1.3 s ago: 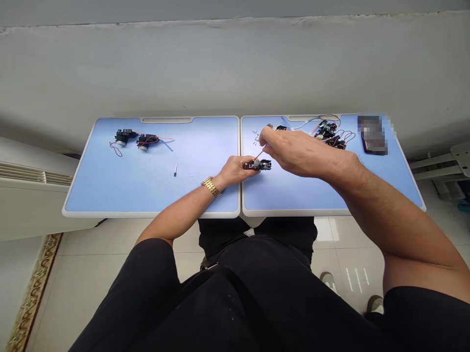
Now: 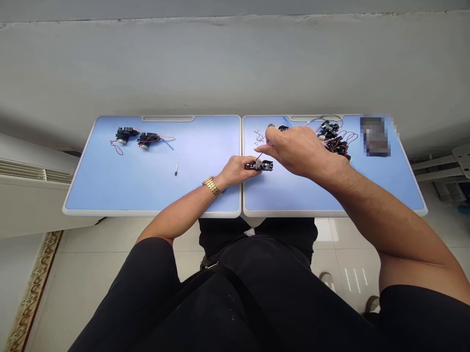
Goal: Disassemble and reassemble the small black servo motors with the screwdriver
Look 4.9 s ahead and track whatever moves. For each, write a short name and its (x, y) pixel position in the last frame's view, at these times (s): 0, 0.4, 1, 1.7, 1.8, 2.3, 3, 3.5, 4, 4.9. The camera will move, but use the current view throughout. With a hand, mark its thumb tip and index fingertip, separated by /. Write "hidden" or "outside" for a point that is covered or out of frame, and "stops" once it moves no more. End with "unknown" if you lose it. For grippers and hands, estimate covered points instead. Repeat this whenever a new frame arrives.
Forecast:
thin screwdriver with clear and red handle: (263, 153) (263, 152) (263, 152) (264, 152) (263, 150) (263, 152) (262, 152) (263, 151) (262, 153) (278, 161)
right hand: (261, 147)/(269, 145) (264, 147)/(267, 147) (264, 147)/(268, 147) (263, 146)/(272, 145) (264, 146)/(269, 144) (264, 147)/(269, 146) (263, 145)/(265, 146) (264, 147)/(267, 147) (262, 146)/(268, 147) (280, 153)/(278, 151)

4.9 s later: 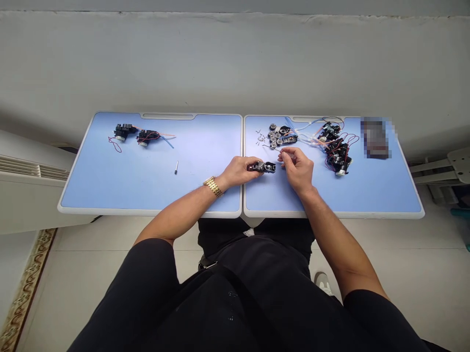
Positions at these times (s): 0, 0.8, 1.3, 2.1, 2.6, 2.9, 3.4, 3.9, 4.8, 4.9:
thin screwdriver with clear and red handle: (279, 161) (286, 156) (288, 157) (290, 158) (292, 159) (293, 156) (293, 167) (289, 168) stops
right hand: (282, 154)/(280, 152) (290, 153)/(289, 154) (290, 155)/(289, 157) (293, 156)/(292, 157) (294, 158)/(292, 159) (296, 156)/(294, 157) (297, 168)/(291, 169) (292, 170)/(287, 170) stops

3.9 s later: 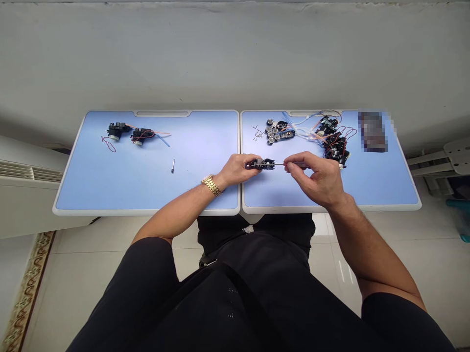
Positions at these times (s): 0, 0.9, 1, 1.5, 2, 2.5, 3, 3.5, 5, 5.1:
thin screwdriver with clear and red handle: (286, 164) (286, 166) (286, 166) (283, 166) (271, 163) hidden hidden hidden (262, 155) (261, 157)
right hand: (289, 166)/(284, 166) (289, 167)/(284, 167) (289, 167)/(284, 167) (286, 168)/(280, 167) (269, 164)/(279, 166) (263, 157)/(273, 158) (263, 156)/(277, 158) (263, 157)/(274, 157) (262, 150)/(264, 151) (260, 151)/(266, 151)

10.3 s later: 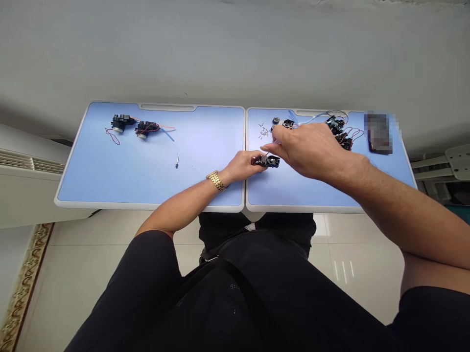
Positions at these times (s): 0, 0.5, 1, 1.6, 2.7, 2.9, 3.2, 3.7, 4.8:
thin screwdriver with clear and red handle: (268, 154) (272, 153) (292, 161) (287, 163) stops
small round metal motor part: hidden hidden hidden hidden (276, 139) (277, 140) (278, 146) (279, 147) (277, 150)
left hand: (265, 169)/(261, 169) (265, 167)/(267, 163) (262, 167)/(266, 157) (268, 167)/(269, 160) stops
right hand: (266, 147)/(277, 148) (279, 146)/(285, 148) (292, 164)/(293, 162) (289, 166)/(287, 164) (282, 144)/(273, 138) (279, 144)/(272, 141) (279, 150)/(275, 146) (280, 152)/(277, 149) (277, 154)/(275, 151)

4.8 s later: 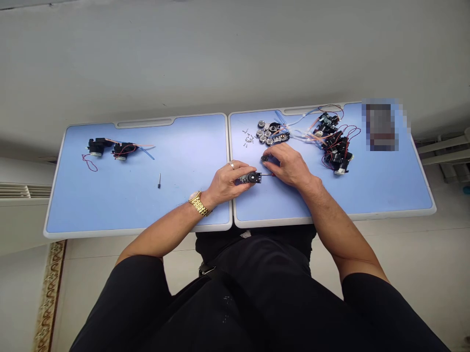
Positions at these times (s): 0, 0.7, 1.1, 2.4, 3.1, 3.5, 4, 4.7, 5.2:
small black servo motor: (249, 178) (248, 178) (249, 177) (249, 178) (249, 178) (248, 176) (248, 177) (243, 172) (242, 167)
small round metal motor part: (264, 159) (264, 158) (264, 158) (263, 159) (263, 159) (263, 159) (263, 159) (264, 157) (254, 169)
thin blue and clear plastic strip: hidden hidden hidden hidden (290, 122) (292, 111) (248, 158) (248, 157) (245, 152)
left hand: (253, 182)/(257, 171) (253, 181)/(257, 171) (253, 181)/(256, 171) (256, 185)/(257, 174) (256, 185)/(257, 175) (255, 185)/(257, 175) (255, 189)/(262, 174) (252, 184)/(253, 175) (248, 173)/(248, 169)
right hand: (265, 163)/(262, 160) (265, 162)/(263, 159) (265, 162)/(263, 158) (292, 147)/(287, 148) (294, 128)/(294, 130) (305, 127)/(303, 130) (269, 170)/(268, 172) (264, 162)/(261, 156) (257, 176)/(252, 170)

